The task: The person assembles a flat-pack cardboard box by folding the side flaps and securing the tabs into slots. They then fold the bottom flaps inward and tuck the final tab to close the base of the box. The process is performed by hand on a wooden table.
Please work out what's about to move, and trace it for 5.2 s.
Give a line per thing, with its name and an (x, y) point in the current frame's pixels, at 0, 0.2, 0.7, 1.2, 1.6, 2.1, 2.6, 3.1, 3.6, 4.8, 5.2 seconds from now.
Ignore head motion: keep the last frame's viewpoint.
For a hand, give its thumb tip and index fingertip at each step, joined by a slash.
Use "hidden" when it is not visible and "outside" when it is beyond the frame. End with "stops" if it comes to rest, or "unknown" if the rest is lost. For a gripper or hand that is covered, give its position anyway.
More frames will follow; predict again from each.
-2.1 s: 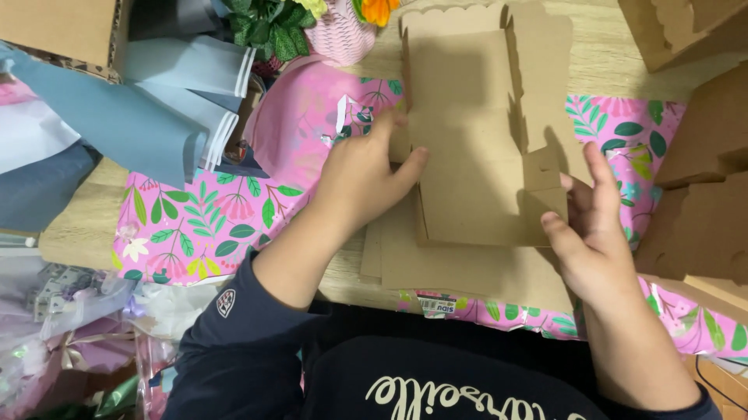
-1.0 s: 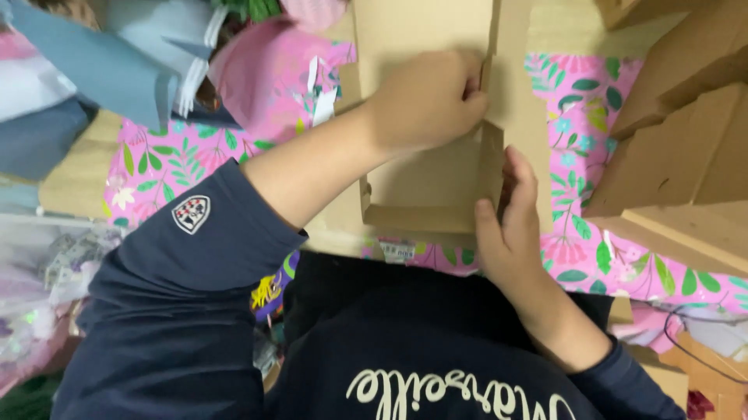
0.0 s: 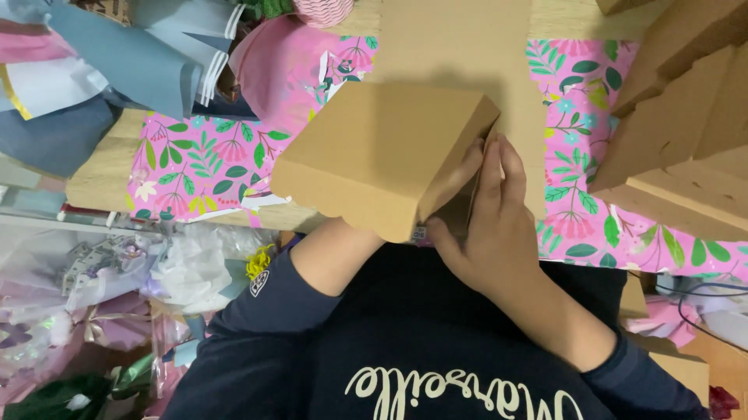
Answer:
brown cardboard box with scalloped lid: (397, 157) (390, 153) (394, 169) (401, 176) (400, 204) (414, 192) (428, 117) (426, 191) (436, 172) (452, 173) (429, 150)
left hand: (470, 135)/(467, 137) (464, 143)/(466, 146) (419, 162)/(436, 155) (417, 170)/(435, 157) (451, 185)/(452, 161) (493, 187)/(486, 161) (506, 176)/(489, 165) (509, 115)/(461, 152) (450, 114)/(462, 93) (482, 109)/(486, 88) (491, 166)/(490, 161)
right hand: (435, 219)/(500, 140) (424, 213)/(489, 151) (411, 229)/(437, 168) (411, 235)/(427, 183) (458, 235)/(489, 194) (506, 215)/(513, 181) (518, 166)/(523, 154) (508, 214)/(501, 197) (514, 220)/(506, 202) (526, 213)/(528, 216) (540, 207)/(537, 203)

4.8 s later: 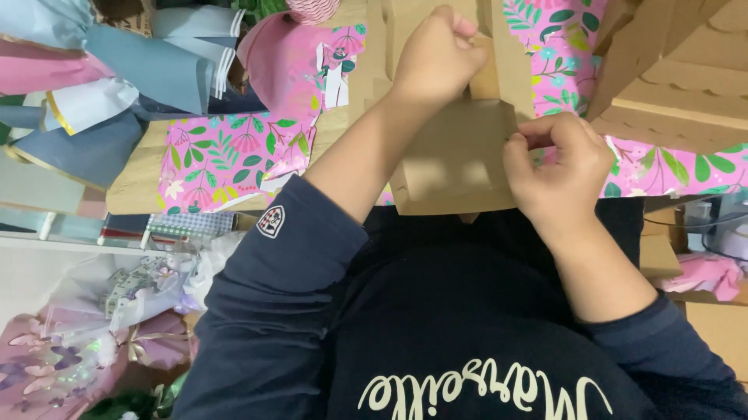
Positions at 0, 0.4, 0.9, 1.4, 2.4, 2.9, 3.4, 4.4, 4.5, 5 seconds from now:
brown cardboard box with scalloped lid: (450, 117) (424, 91) (423, 135) (429, 164) (437, 146) (436, 147) (436, 150) (440, 153) (435, 146) (440, 131)
left hand: (469, 53)/(471, 36) (483, 96)/(481, 92) (475, 111)/(460, 97) (471, 145)/(458, 128) (482, 157)/(490, 159) (486, 159)/(490, 187) (483, 165)/(487, 169) (497, 166)/(489, 122) (492, 158)/(485, 116) (484, 163)/(478, 125)
right hand: (524, 137)/(525, 138) (536, 127)/(532, 123) (538, 127)/(524, 111) (527, 155)/(522, 149) (520, 147)/(515, 166) (532, 150)/(527, 169) (529, 152)/(523, 171) (515, 148)/(520, 171) (510, 149)/(519, 161) (509, 139)/(511, 149)

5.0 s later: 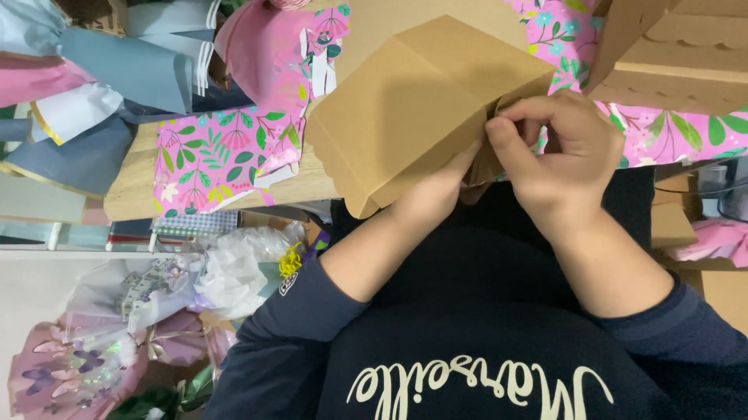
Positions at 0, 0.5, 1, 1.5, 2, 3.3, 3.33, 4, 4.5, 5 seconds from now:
brown cardboard box with scalloped lid: (427, 111) (425, 87) (438, 70) (466, 42) outside outside outside outside outside outside
left hand: (476, 141)/(467, 101) (481, 125)/(491, 103) (519, 161)/(520, 101) (364, 77)/(372, 79) (385, 72)/(374, 78) (380, 25)/(381, 48) (383, 26)/(384, 46) (401, 60)/(402, 7) (401, 60)/(385, 13) (401, 69)/(391, 61)
right hand: (500, 114)/(502, 124) (495, 102)/(532, 78) (500, 120)/(500, 120) (507, 46)/(532, 78) outside (412, 113)/(398, 85) (412, 108)/(400, 83) (390, 25)/(439, 46) (413, 3)/(450, 28) outside/(439, 3)

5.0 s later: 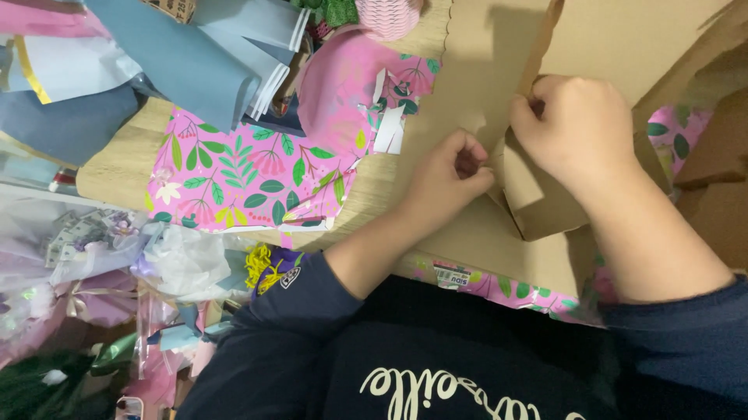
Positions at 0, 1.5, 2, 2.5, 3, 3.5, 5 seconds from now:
brown cardboard box with scalloped lid: (608, 111) (603, 151) (600, 158) (598, 155) (607, 153) (607, 154) (593, 149)
left hand: (487, 175)/(479, 164) (467, 120)/(487, 123) (475, 131)/(489, 126) (477, 133)/(489, 133) (461, 120)/(489, 141) (500, 143)/(506, 153) (507, 155)/(497, 163)
right hand: (528, 101)/(554, 132) (523, 155)/(547, 179) (526, 160)/(508, 150) (523, 158)/(508, 152) (528, 159)/(529, 166) (541, 148)/(525, 153) (546, 159)/(597, 191)

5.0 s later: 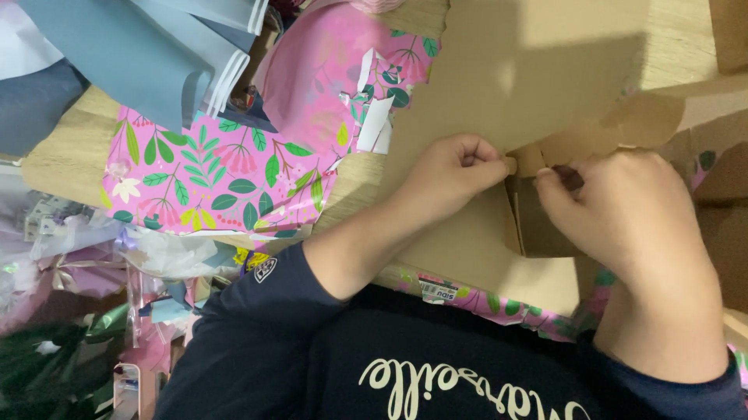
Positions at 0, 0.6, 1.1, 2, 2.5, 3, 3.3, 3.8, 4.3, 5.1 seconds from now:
right hand: (552, 175)/(606, 220) (549, 177)/(576, 209) (545, 176)/(573, 211) (547, 174)/(581, 221) (547, 174)/(580, 221) (546, 174)/(575, 216) stops

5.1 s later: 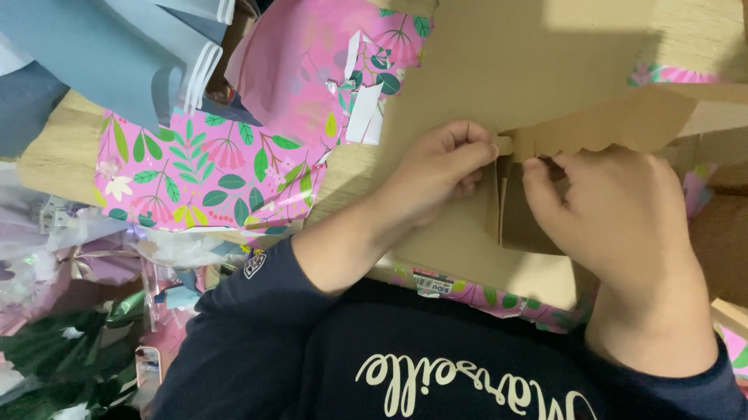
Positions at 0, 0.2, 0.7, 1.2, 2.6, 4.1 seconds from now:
brown cardboard box with scalloped lid: (602, 161) (601, 161) (602, 161) (605, 160) (663, 214) (630, 209)
left hand: (493, 149)/(484, 153) (494, 149)/(483, 153) (494, 148)/(487, 152) (495, 148)/(483, 154) (532, 196)/(521, 208) (520, 229)/(507, 231)
right hand: (539, 164)/(569, 206) (540, 164)/(568, 208) (539, 162)/(567, 202) (538, 162)/(563, 196) (597, 193)/(602, 231) (603, 217)/(569, 233)

